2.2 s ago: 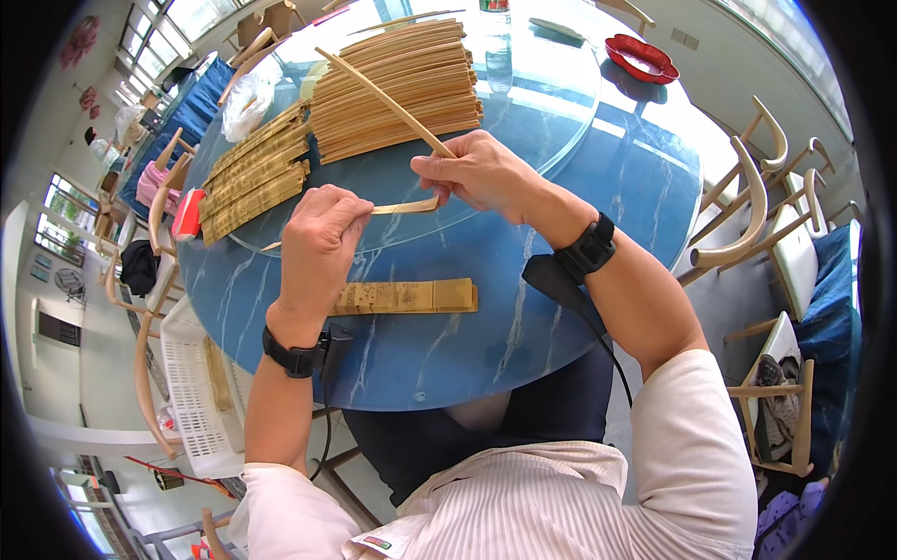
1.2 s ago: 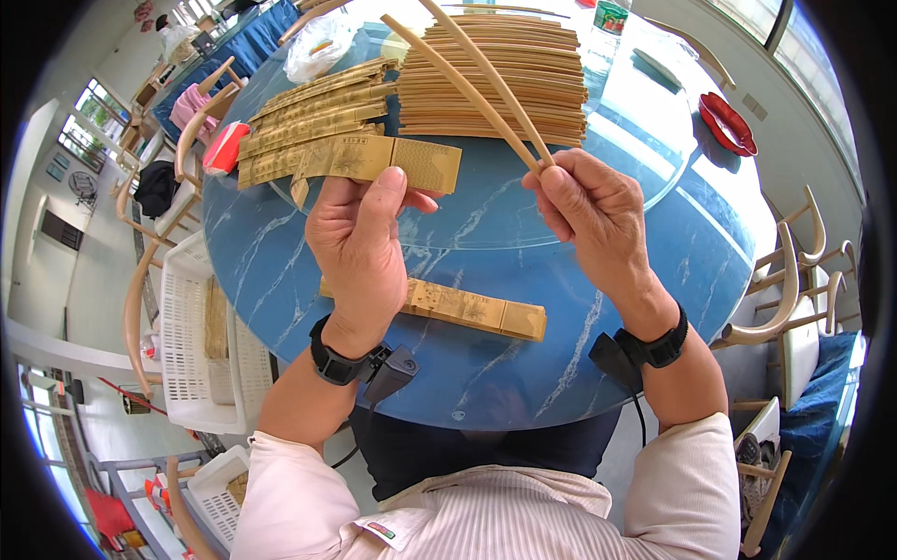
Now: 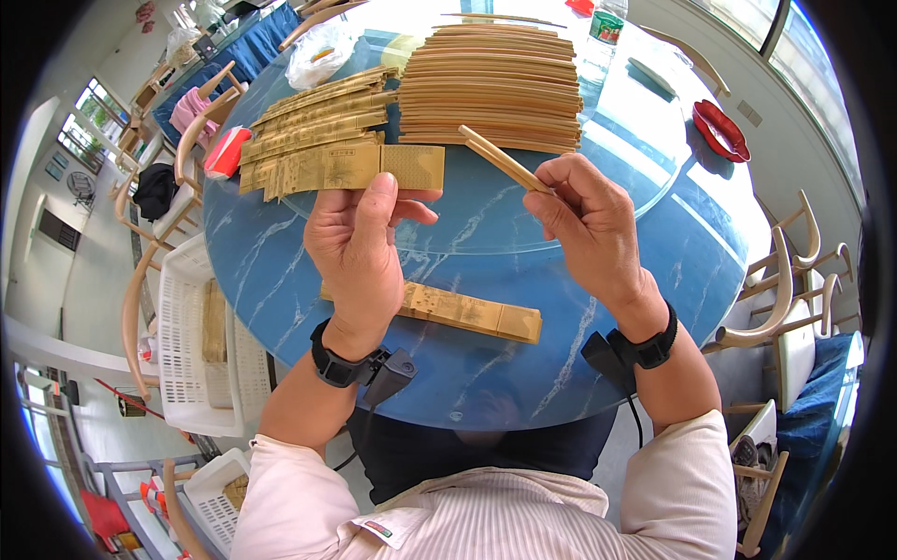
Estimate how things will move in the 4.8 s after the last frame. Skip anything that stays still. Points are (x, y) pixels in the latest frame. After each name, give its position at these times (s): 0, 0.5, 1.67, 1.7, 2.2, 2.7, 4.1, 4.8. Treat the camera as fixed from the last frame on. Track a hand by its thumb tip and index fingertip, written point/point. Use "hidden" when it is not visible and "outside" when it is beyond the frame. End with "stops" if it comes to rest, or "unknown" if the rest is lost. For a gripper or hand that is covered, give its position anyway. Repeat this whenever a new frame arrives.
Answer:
gold paper chopstick sleeve: (342, 167) (353, 177) (357, 178) (354, 176) (362, 195) (350, 204) (366, 197) (373, 167)
pair of wooden chopsticks: (527, 176) (518, 192) (554, 196) (557, 194) (569, 221) (564, 199) (529, 229) (503, 220)
left hand: (376, 179)/(392, 155) (398, 188)/(402, 158) (393, 199)/(396, 166) (392, 198)/(396, 167) (407, 216)/(409, 188) (394, 237)/(380, 182) (442, 236)/(441, 204) (450, 217)/(449, 201)
right hand: (527, 199)/(538, 193) (518, 213)/(530, 199) (534, 187)/(542, 199) (541, 180)/(550, 197) (538, 210)/(564, 230) (524, 217)/(559, 198) (495, 253)/(508, 232) (497, 226)/(505, 252)

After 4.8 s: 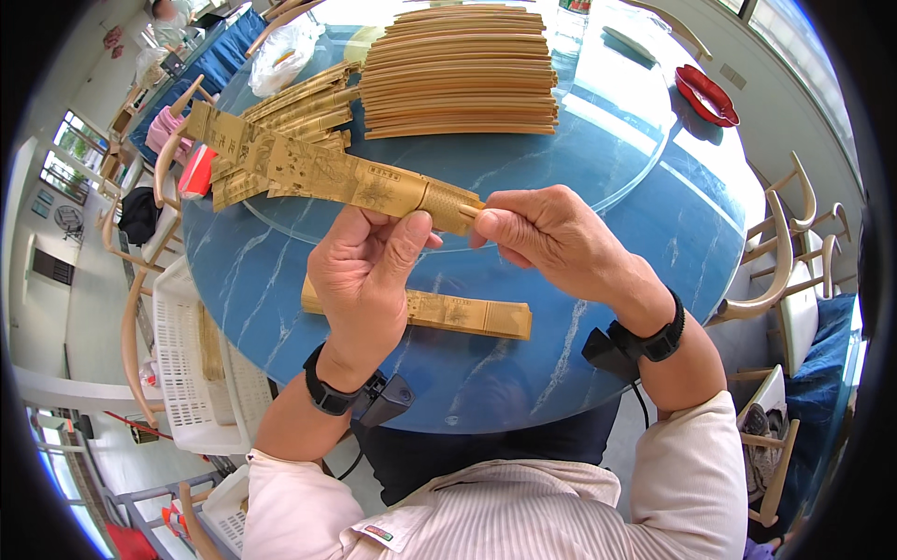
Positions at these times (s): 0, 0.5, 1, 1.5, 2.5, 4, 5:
gold paper chopstick sleeve: (331, 174) (401, 172) (286, 175) (291, 178) (340, 179) (294, 143) hidden
pair of wooden chopsticks: (479, 213) (553, 208) (470, 199) (451, 191) hidden hidden hidden
left hand: (418, 218)/(417, 199) (479, 232)/(505, 259) (332, 157)/(350, 172) (350, 160)/(366, 174) (427, 185)/(443, 198) (305, 158)/(307, 132) (391, 253)/(393, 196)
right hand: (472, 222)/(486, 245) (493, 180)/(505, 146) (483, 207)/(497, 213) (493, 179)/(485, 198) (482, 209)/(487, 231) (481, 203)/(485, 216) (524, 166)/(525, 136)

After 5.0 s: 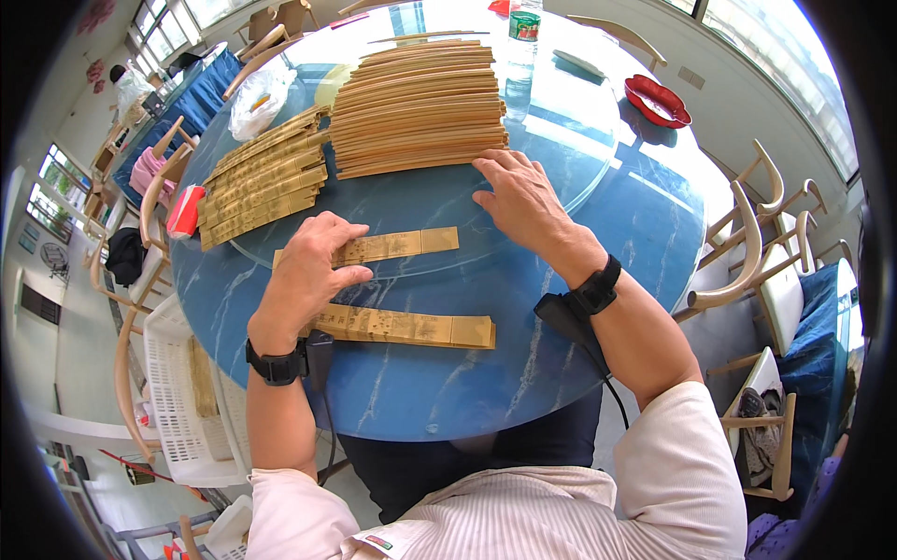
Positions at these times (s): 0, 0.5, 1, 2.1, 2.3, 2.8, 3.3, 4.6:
gold paper chopstick sleeve: (367, 248) (370, 254) (370, 258) (393, 258) (396, 254) (385, 230) (373, 215) (214, 234)
pair of wooden chopsticks: hidden (409, 200) (411, 196) (445, 199) (445, 194) (445, 146) (463, 162) (411, 194)
left hand: (365, 281)/(363, 230) (366, 283)/(371, 238) (371, 280)/(369, 237) (381, 278)/(382, 257) (380, 262)/(382, 250) (368, 238)/(369, 229) (349, 219)/(344, 204) (271, 229)/(273, 196)
right hand: (480, 192)/(479, 165) (474, 188)/(471, 151) (474, 199)/(471, 173) (502, 206)/(498, 199) (501, 194)/(500, 195) (472, 180)/(478, 181) (444, 226)/(444, 211) (449, 229)/(457, 225)

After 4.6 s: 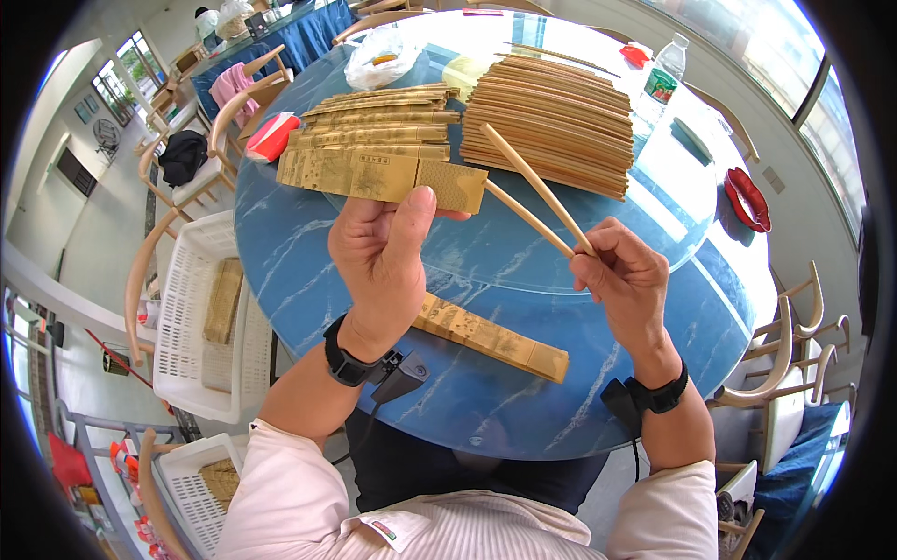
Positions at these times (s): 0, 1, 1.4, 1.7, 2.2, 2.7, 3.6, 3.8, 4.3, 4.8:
gold paper chopstick sleeve: (370, 175) (375, 212) (373, 203) (377, 201) (368, 204) (414, 195) (372, 124) (368, 113) (401, 120) (441, 140)
pair of wooden chopsticks: (547, 213) (575, 225) (589, 216) (573, 216) (564, 215) (564, 229) (524, 231) (525, 238) (537, 260) (546, 270)
left hand: (412, 193)/(424, 160) (418, 242)/(412, 188) (418, 227)/(411, 174) (427, 232)/(417, 177) (427, 235)/(417, 186) (468, 225)/(466, 197) (419, 172)/(433, 176) (423, 169)/(434, 175) (442, 173)/(454, 183) (484, 202)/(487, 211)
right hand: (570, 260)/(579, 259) (579, 264)/(589, 257) (585, 258)/(591, 253) (578, 259)/(581, 255) (577, 253)/(574, 263) (570, 247)/(566, 263) (555, 268)/(545, 285) (553, 275)/(547, 295) (554, 282)/(550, 307) (549, 272)/(548, 308)

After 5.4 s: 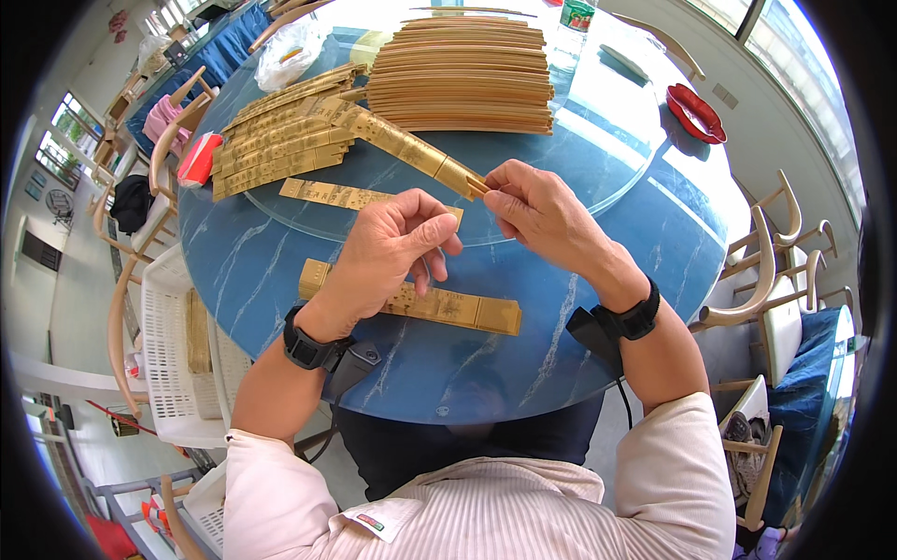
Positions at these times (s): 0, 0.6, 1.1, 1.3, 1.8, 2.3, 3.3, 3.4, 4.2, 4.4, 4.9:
gold paper chopstick sleeve: (398, 143) (297, 158) (327, 167) (317, 164) (308, 161) (345, 169) (228, 29) (220, 22) hidden hidden hidden
pair of wooden chopsticks: (479, 186) (440, 191) (449, 214) (446, 204) (434, 187) hidden hidden hidden hidden hidden hidden
left hand: (450, 211)/(452, 225) (334, 145)/(355, 164) (394, 173)/(410, 191) (378, 165)/(396, 180) (342, 151)/(367, 167) (444, 198)/(456, 216) (269, 29)/(283, 59) (249, 14)/(262, 40) (375, 138)/(372, 133) (391, 129)/(394, 112) (404, 131)/(408, 121)
right hand: (485, 188)/(487, 202) (482, 205)/(484, 220) (464, 221)/(466, 238) (473, 207)/(468, 221) (493, 198)/(470, 187) (465, 222)/(463, 228) (501, 168)/(496, 169) (494, 171)/(492, 171) (535, 129)/(542, 141) (543, 119)/(549, 129) (573, 107)/(570, 116)

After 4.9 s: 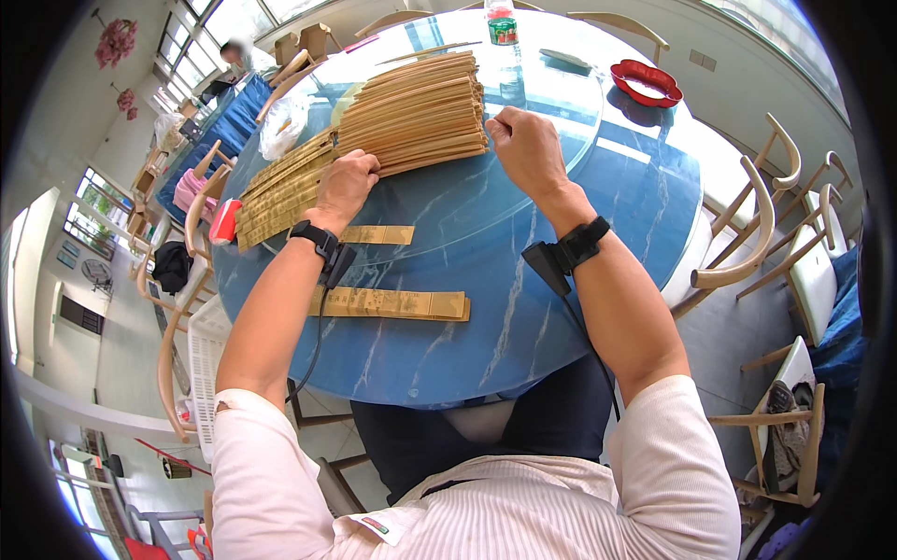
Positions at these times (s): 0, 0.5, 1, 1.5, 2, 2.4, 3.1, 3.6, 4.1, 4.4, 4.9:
gold paper chopstick sleeve: (356, 234) (356, 234) (356, 234) (356, 234) (356, 234) (356, 234) (402, 196) (382, 194) (320, 186) (308, 189) (329, 182)
pair of wooden chopsticks: hidden hidden (414, 168) (427, 130) (489, 72) (456, 95) (438, 147) (401, 158) (403, 178) (401, 181) (408, 185)
single wooden chopstick: hidden (436, 176) (413, 212) (445, 225) hidden hidden hidden hidden hidden hidden hidden
left hand: (374, 177)/(375, 169) (377, 192)/(375, 184) (381, 175)/(378, 171) (389, 242)/(385, 236) (356, 173)/(353, 158) (385, 267)/(381, 225) (385, 205)/(380, 191) (384, 197)/(398, 206) (308, 188)/(316, 177) (300, 193)/(303, 180) (330, 194)/(335, 193)
right hand: (491, 120)/(496, 128) (494, 122)/(498, 127) (441, 177)/(442, 160) (464, 150)/(473, 153) (502, 105)/(509, 113) (485, 122)/(493, 128) (421, 190)/(433, 191) (424, 193)/(435, 196) (432, 200)/(442, 198) (433, 200)/(442, 199) (428, 202)/(432, 208)

